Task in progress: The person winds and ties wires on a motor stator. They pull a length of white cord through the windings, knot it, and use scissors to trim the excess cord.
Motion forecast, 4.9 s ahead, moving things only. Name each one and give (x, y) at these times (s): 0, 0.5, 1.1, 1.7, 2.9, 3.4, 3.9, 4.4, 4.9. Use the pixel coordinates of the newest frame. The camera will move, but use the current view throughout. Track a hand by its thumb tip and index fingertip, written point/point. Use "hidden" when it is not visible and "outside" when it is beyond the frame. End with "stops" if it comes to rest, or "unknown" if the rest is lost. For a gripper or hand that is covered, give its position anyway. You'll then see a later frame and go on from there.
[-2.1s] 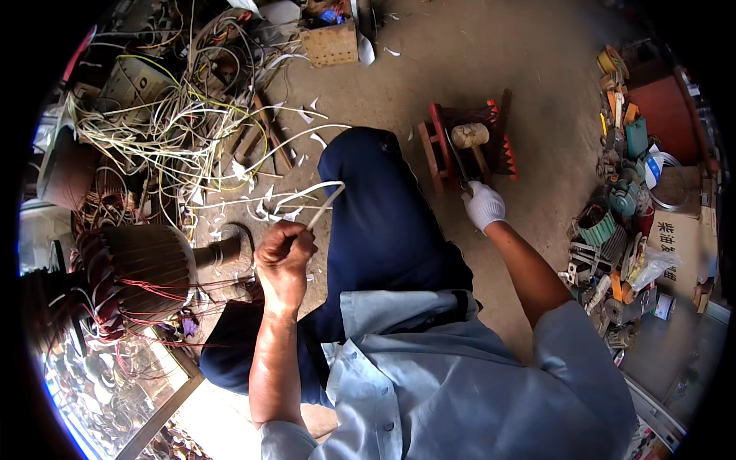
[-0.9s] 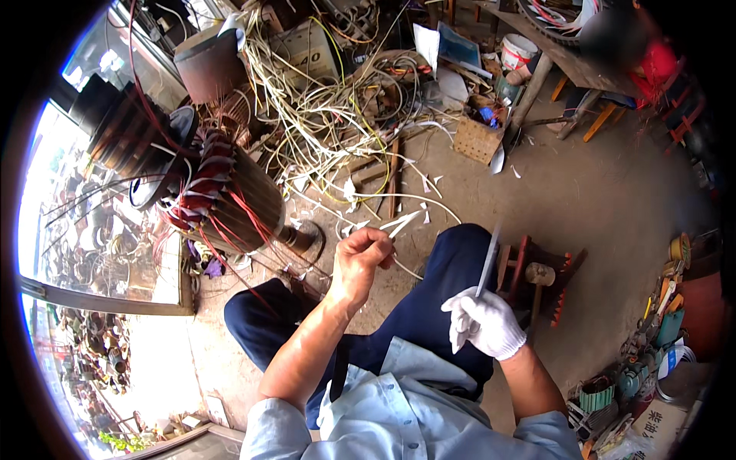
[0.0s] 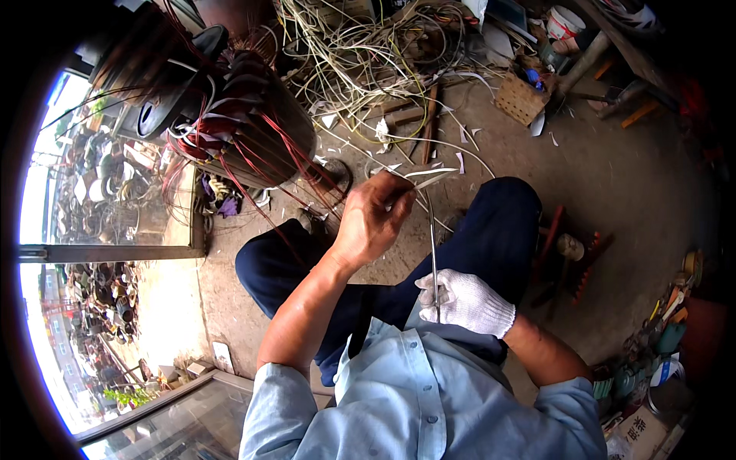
metal scissors: (435, 262) (441, 209) (554, 246) hidden hidden hidden hidden hidden hidden
short white insulating sleeve: (423, 183) (392, 222) (356, 269) (463, 190) (366, 198) (421, 236) (463, 226) (452, 222) (451, 225)
long white sleeving cord: (428, 171) (453, 155) (446, 145) stops
red copper lead wire bundle: hidden hidden hidden (230, 185) (270, 133) (294, 161) (299, 138) (306, 149) (307, 154)
left hand: (411, 198)/(408, 193) (414, 154)/(411, 147) (355, 186)/(361, 190) (458, 209)/(454, 199) (324, 185)/(327, 158) (392, 233)/(411, 213) (409, 215)/(438, 194) (419, 222)/(434, 201) (412, 230)/(431, 209)
right hand: (425, 316)/(422, 293) (433, 259)/(442, 240) (547, 257)/(555, 254) (525, 219)/(529, 189) (345, 223)/(350, 224) (424, 241)/(434, 241) (474, 246)/(476, 237) (457, 239)/(477, 241) (468, 244)/(480, 234)

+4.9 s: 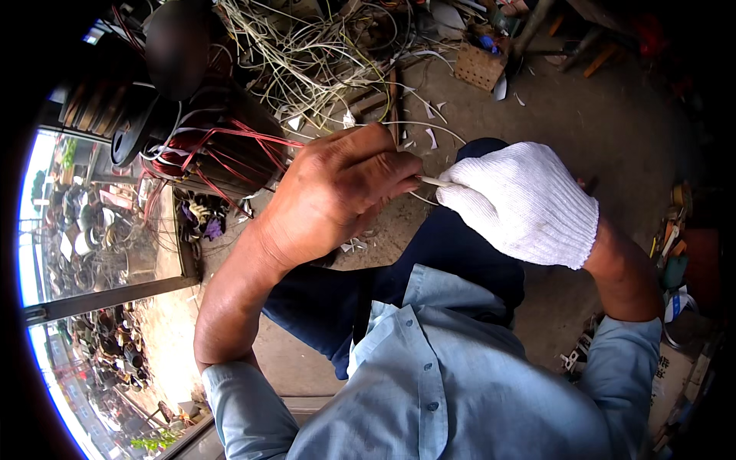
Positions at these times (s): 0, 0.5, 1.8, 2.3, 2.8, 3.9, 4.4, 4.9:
short white insulating sleeve: (435, 182) (436, 181) (421, 159) (407, 146) (442, 201) (387, 180) (364, 176) (352, 168)
red copper lead wire bundle: (282, 140) (284, 144) (270, 134) (355, 125) (325, 129) (306, 141) (279, 128) (274, 132)
left hand: (397, 193)/(412, 167) (399, 194)/(417, 169) (398, 168)/(401, 147) (298, 133)/(308, 104) (283, 145)/(285, 114) (274, 150)/(272, 129) (253, 145)/(250, 120) (254, 145)/(246, 137)
right hand: (455, 196)/(465, 186) (449, 189)/(449, 175) (434, 175)/(440, 180) (434, 191)/(414, 169) (363, 166)/(381, 190) (334, 166)/(345, 182) (305, 155)/(322, 171) (296, 150)/(310, 166)

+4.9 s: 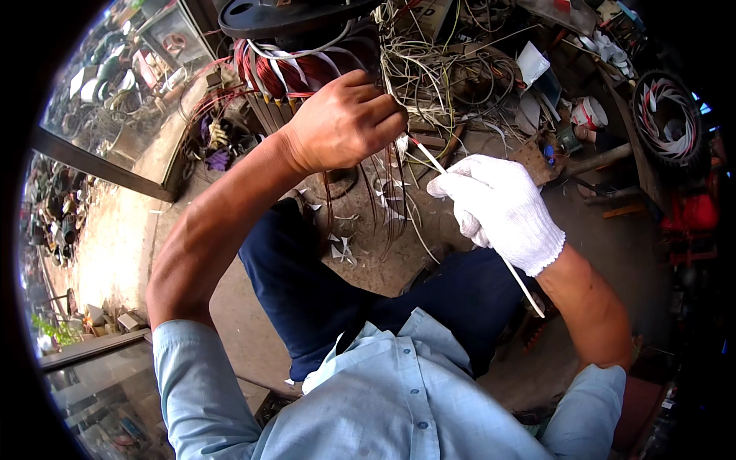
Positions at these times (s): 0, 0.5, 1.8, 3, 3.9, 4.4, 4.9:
short white insulating sleeve: (483, 228) (488, 220) (468, 153) (425, 134) (390, 173) (361, 162) (348, 183)
red copper lead wire bundle: (408, 135) (403, 121) (409, 131) (349, 122) (318, 116) (490, 291) (423, 279)
left hand: (386, 133)/(389, 120) (368, 106)/(386, 88) (380, 133)/(371, 116) (340, 125)/(343, 112) (458, 264)/(453, 236) (432, 249)/(405, 222) (347, 175)/(344, 156)
right hand: (448, 178)/(442, 196) (462, 178)/(450, 198) (491, 171)/(508, 169) (472, 160)/(480, 154) (490, 302)/(523, 301) (487, 322)/(529, 314) (458, 363)/(506, 341)

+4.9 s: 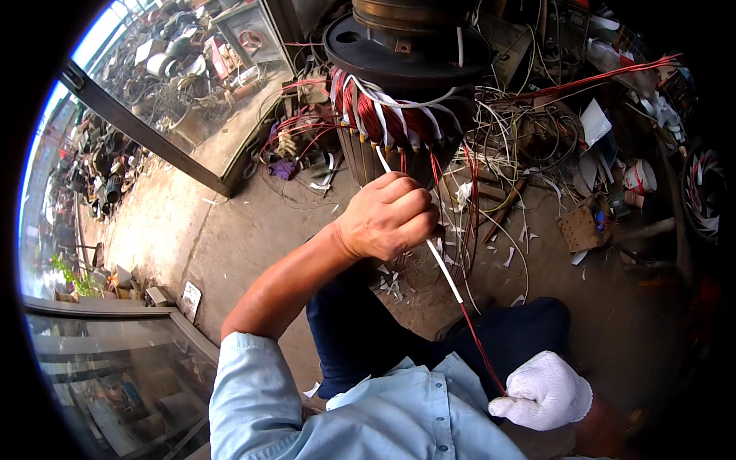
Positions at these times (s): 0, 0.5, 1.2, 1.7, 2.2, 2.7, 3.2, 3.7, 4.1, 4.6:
short white insulating sleeve: (428, 239) (354, 231) (340, 205) (336, 227) (340, 232) (334, 229) (343, 225) (422, 213) (392, 102) (473, 167)
red copper lead wire bundle: (477, 339) (364, 348) (361, 346) (353, 340) (354, 345) (352, 336) (364, 343) (505, 323) (500, 24) (553, 214)
left hand: (428, 230)/(429, 213) (371, 140)/(369, 142) (364, 126)/(376, 130) (364, 131)/(373, 131) (360, 140)/(371, 159) (365, 127)/(373, 141) (369, 128)/(374, 142) (364, 156)/(381, 141) (384, 128)/(387, 113) (453, 170)/(490, 131)
right hand: (490, 416)/(534, 403) (360, 419)/(389, 418) (355, 420)/(380, 410) (351, 411)/(372, 405) (351, 414)/(368, 405) (349, 415)/(369, 408) (359, 413)/(381, 405) (532, 374)/(529, 377) (616, 214)/(597, 179) (506, 243)/(548, 184)

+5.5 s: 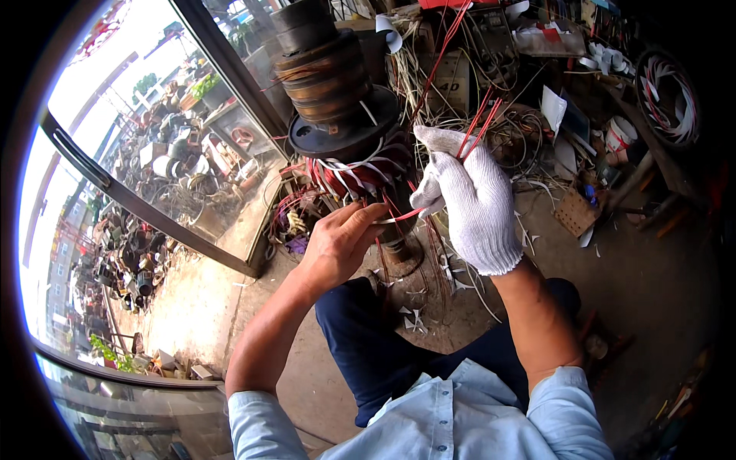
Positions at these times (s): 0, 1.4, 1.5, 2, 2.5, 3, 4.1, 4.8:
short white insulating sleeve: (384, 221) (381, 229) (382, 230) (367, 224) (375, 210) (371, 200) (357, 179) (351, 161)
red copper lead wire bundle: (443, 184) (408, 190) (409, 190) (381, 153) (370, 128) hidden hidden hidden
left hand: (375, 230)/(386, 207) (364, 120)/(366, 111) (368, 114)/(371, 106) (362, 108)/(372, 104) (362, 116)/(373, 110) (341, 113)/(349, 108) (300, 55)/(302, 40) (346, 178)/(336, 163)
right hand: (434, 158)/(414, 146) (414, 180)/(416, 178) (416, 181)/(418, 179) (394, 160)/(398, 164) (376, 141)/(372, 144) (398, 161)/(398, 164) (357, 156)/(358, 163) (358, 165)/(362, 170)

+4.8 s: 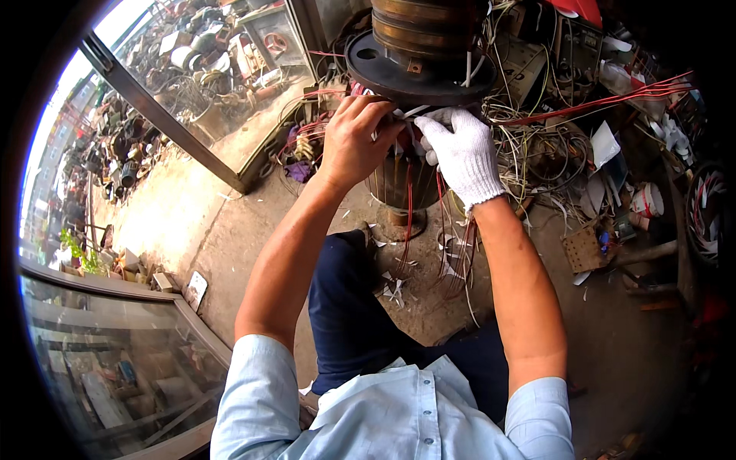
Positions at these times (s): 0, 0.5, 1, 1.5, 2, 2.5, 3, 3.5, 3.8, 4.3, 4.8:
short white insulating sleeve: (412, 112) (412, 119) (414, 118) (421, 116) (424, 114) (420, 119) (416, 116) (400, 117) (401, 117) (420, 116) (428, 120)
left hand: (396, 128)/(392, 107) (398, 129)/(412, 114) (395, 130)/(401, 107) (392, 125)/(406, 111) (393, 124)/(411, 111) (395, 123)/(405, 113) (402, 119)/(399, 110) (377, 128)/(376, 109) (390, 124)/(376, 102) (396, 124)/(384, 89) (404, 177)/(408, 144)
right hand: (420, 120)/(421, 127) (432, 125)/(423, 100) (432, 136)/(426, 108) (439, 145)/(442, 117) (441, 133)/(439, 114) (432, 127)/(439, 118) (433, 115)/(433, 111) (412, 117)/(423, 120) (421, 113)/(427, 118) (426, 124)/(437, 109) (504, 280)/(513, 266)

